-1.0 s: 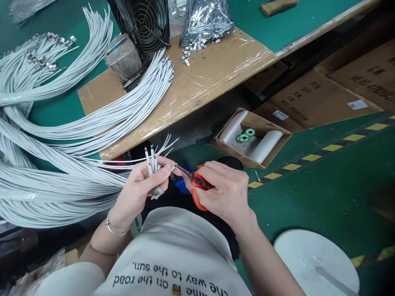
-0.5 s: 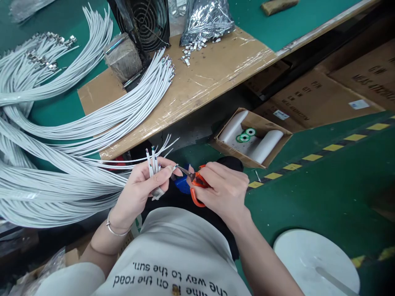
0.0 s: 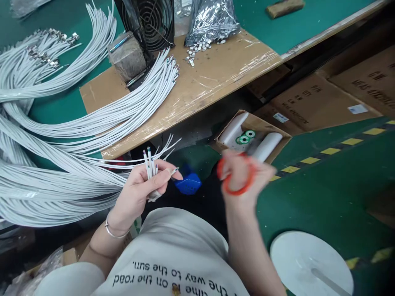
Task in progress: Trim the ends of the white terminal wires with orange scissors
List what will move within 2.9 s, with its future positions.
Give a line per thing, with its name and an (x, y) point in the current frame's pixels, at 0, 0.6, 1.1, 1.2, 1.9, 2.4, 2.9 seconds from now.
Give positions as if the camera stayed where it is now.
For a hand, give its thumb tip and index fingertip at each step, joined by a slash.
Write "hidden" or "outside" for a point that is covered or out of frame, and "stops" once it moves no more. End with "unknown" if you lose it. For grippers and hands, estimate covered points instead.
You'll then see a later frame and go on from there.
orange-handled scissors: (235, 171) (202, 181) (197, 183) (198, 182) (199, 184) (215, 184) (215, 182)
small bunch of white terminal wires: (151, 169) (149, 166) (152, 167) (153, 167) (161, 166) (164, 167) (165, 170)
left hand: (174, 168)/(178, 178) (170, 161)/(173, 176) (172, 163)/(173, 178) (174, 164)/(173, 178) (180, 167)/(178, 175) (184, 170)/(180, 177) (186, 175)/(177, 182)
right hand: (220, 153)/(227, 179) (187, 170)/(209, 190) (186, 175)/(206, 193) (188, 174)/(208, 193) (186, 178)/(205, 192) (190, 173)/(193, 183) (184, 176)/(181, 173)

